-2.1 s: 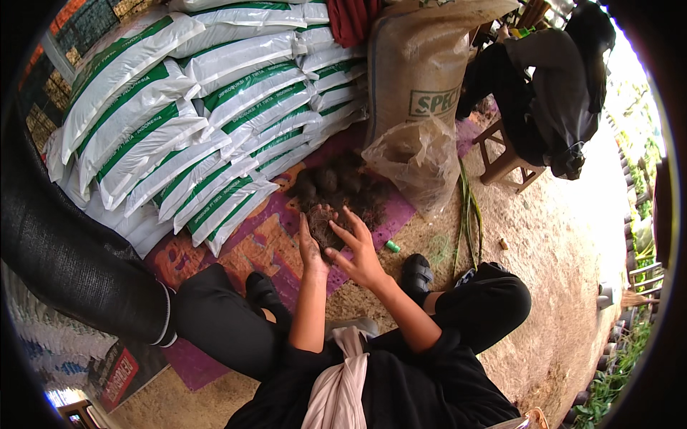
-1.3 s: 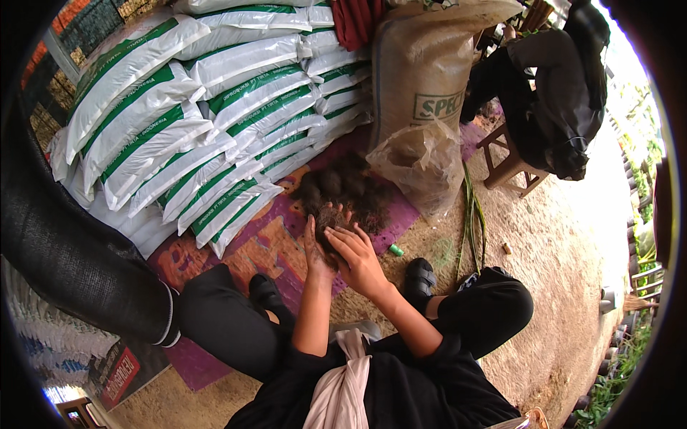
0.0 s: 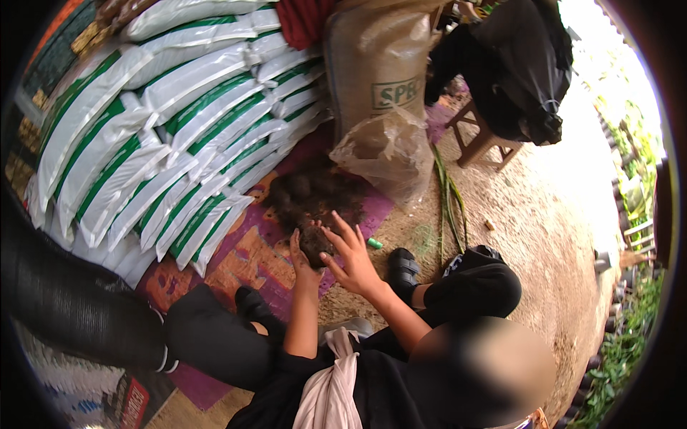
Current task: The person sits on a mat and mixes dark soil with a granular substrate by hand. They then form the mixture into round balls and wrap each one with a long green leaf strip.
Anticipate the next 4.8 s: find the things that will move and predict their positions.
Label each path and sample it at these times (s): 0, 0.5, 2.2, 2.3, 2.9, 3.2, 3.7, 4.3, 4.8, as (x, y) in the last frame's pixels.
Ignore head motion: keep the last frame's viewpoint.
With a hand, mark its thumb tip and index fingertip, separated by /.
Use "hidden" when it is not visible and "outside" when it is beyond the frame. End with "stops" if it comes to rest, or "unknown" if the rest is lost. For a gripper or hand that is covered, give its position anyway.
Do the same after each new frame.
dark soil ball: (316, 246) (399, 196) (357, 174) (359, 169) (295, 237) (299, 252) (297, 256) (297, 255) (312, 251)
long green leaf: (453, 191) (453, 191) (482, 175) (482, 158) (257, 96) (237, 132) (230, 141) (219, 178) (239, 164)
left hand: (295, 230)/(313, 220) (387, 170)/(406, 168) (347, 150)/(364, 149) (343, 147)/(361, 145) (267, 214)/(293, 201) (284, 234)/(295, 212) (295, 242)/(301, 213) (297, 248)/(302, 216) (311, 246)/(308, 218)
right hand: (327, 257)/(329, 227) (525, 224)/(523, 219) (481, 212)/(490, 207) (481, 208)/(490, 202) (260, 151)/(266, 137) (250, 185)/(255, 171) (245, 187)/(249, 178) (260, 199)/(263, 173) (314, 266)/(310, 221)

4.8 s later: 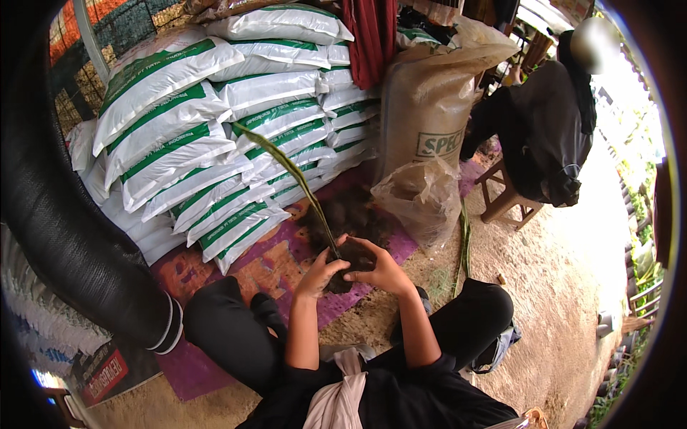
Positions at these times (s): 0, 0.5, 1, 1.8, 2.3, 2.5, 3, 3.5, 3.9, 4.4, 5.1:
dark soil ball: (347, 266) (337, 255) (332, 258) (329, 267) (328, 266) (329, 268) (330, 267) (328, 269) (328, 271) (327, 269) (325, 266)
long green leaf: (297, 176) (305, 180) (300, 183) (294, 182) (292, 184) (293, 185) (294, 187) (290, 187) (294, 189) stops
left hand: (346, 261)/(347, 238) (328, 240)/(333, 232) (303, 244)/(329, 235) (320, 245)/(325, 243) (319, 243)/(323, 244) (326, 246)/(326, 243) (331, 247)/(329, 242) (326, 249)/(324, 244) (325, 253)/(324, 248) (317, 244)/(323, 246) (303, 244)/(324, 243)
right hand: (348, 278)/(350, 239) (340, 260)/(346, 237) (337, 259)/(342, 240) (333, 277)/(333, 259) (336, 278)/(337, 256) (332, 282)/(333, 259) (334, 281)/(338, 254) (333, 282)/(334, 257) (334, 286)/(332, 259) (332, 286)/(332, 257) (328, 282)/(328, 258)

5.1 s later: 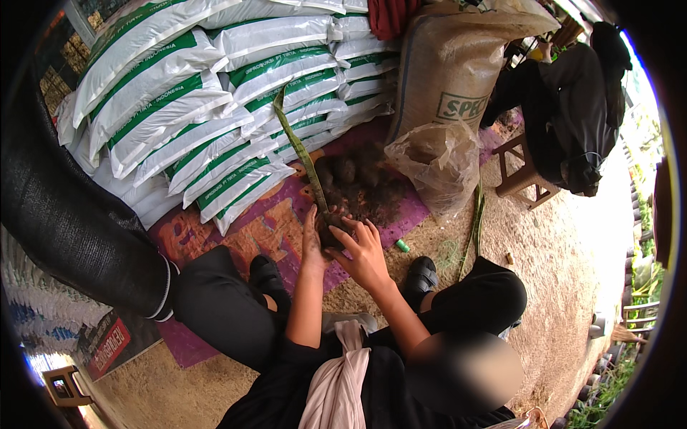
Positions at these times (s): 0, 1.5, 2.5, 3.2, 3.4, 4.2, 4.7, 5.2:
dark soil ball: (332, 233) (338, 235) (336, 229) (323, 234) (322, 230) (312, 225) (313, 226) (328, 221)
long green leaf: (302, 150) (313, 141) (290, 142) (291, 137) (291, 137) (279, 135) (281, 134) (294, 127)
small clump of dark soil: hidden hidden hidden hidden hidden (355, 201) (358, 202) (374, 193)
left hand: (309, 207)/(332, 206) (326, 211)/(334, 208) (310, 211)/(333, 203) (312, 213)/(317, 206) (315, 210)/(319, 203) (305, 209)/(308, 202) (306, 210)/(309, 204) (319, 201)/(326, 197)
right hand: (335, 251)/(336, 225) (350, 242)/(354, 225) (336, 242)/(353, 219) (328, 248)/(333, 229) (360, 225)/(365, 219) (350, 204)/(359, 188) (356, 208)/(358, 196) (371, 189)/(376, 190)

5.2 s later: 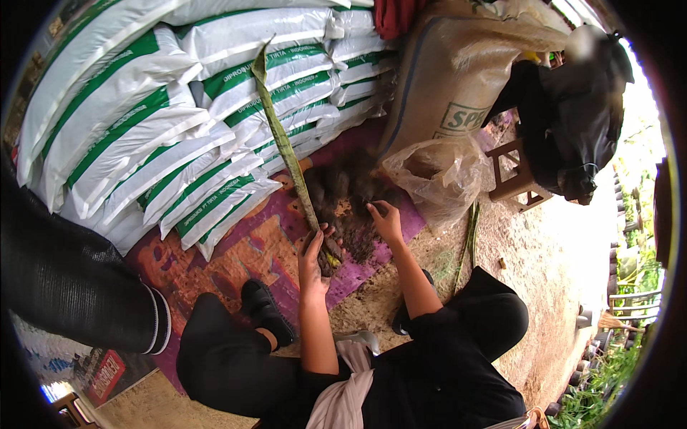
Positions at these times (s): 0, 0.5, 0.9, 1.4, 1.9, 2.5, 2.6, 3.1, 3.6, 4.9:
dark soil ball: (328, 254) (338, 255) (331, 263) (342, 270) (347, 265) (335, 260) (342, 263) (342, 261) (338, 264) (355, 253)
long green leaf: (283, 145) (283, 151) (281, 163) (285, 158) (283, 156) (291, 156) (291, 155) (290, 163) (292, 159) (296, 165)
small clump of dark soil: (370, 210) (354, 240) hidden hidden hidden hidden hidden hidden hidden hidden
left hand: (317, 233)/(324, 226) (324, 230)/(333, 223) (302, 237)/(329, 226) (331, 242)/(335, 227) (330, 241)/(333, 222) (306, 240)/(327, 231) (312, 243)/(332, 233) (320, 243)/(336, 232) (311, 241)/(330, 231) (315, 247)/(337, 230)
right hand: (368, 207)/(372, 206) (360, 255)/(367, 242) (339, 292)/(342, 272) (347, 280)/(351, 258) (344, 269)/(351, 248) (338, 286)/(352, 257) (341, 278)/(358, 250) (337, 260)/(349, 227) (341, 265)/(345, 241) (346, 258)/(367, 235)

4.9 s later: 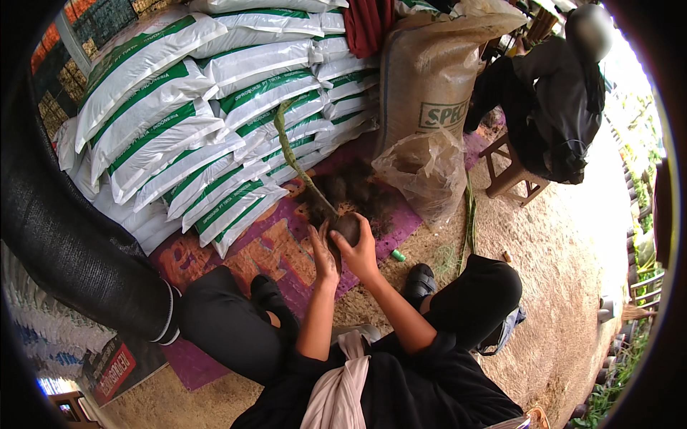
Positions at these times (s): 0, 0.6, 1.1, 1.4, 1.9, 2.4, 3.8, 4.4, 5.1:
long green leaf: (291, 160) (297, 164) (286, 165) (306, 161) (300, 162) (282, 167) (321, 152) (300, 151) (326, 145)
right hand: (334, 233)/(353, 214) (326, 252)/(345, 220) (339, 241)/(352, 224) (342, 235)/(358, 224) (336, 246)/(354, 226) (331, 254)/(341, 224) (346, 239)/(356, 223) (345, 240)/(355, 222) (356, 229)/(366, 214)

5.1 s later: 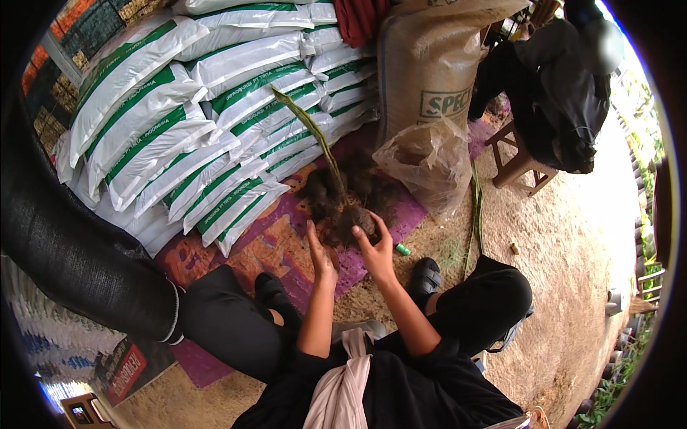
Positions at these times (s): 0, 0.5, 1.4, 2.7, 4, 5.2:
dark soil ball: (355, 225) (338, 239) (339, 237) (341, 242) (306, 249) (302, 244)
long green leaf: (321, 140) (291, 152) (285, 150) (304, 196) (236, 166) (227, 165)
left hand: (306, 222)/(327, 216) (317, 223)/(341, 220) (317, 226)/(336, 224) (324, 224)/(342, 221) (295, 238)/(298, 223) (285, 226)/(303, 211)
right hand: (355, 227)/(366, 211) (337, 248)/(347, 224) (345, 241)/(348, 221) (339, 247)/(349, 225) (364, 223)/(358, 227) (303, 253)/(289, 218)

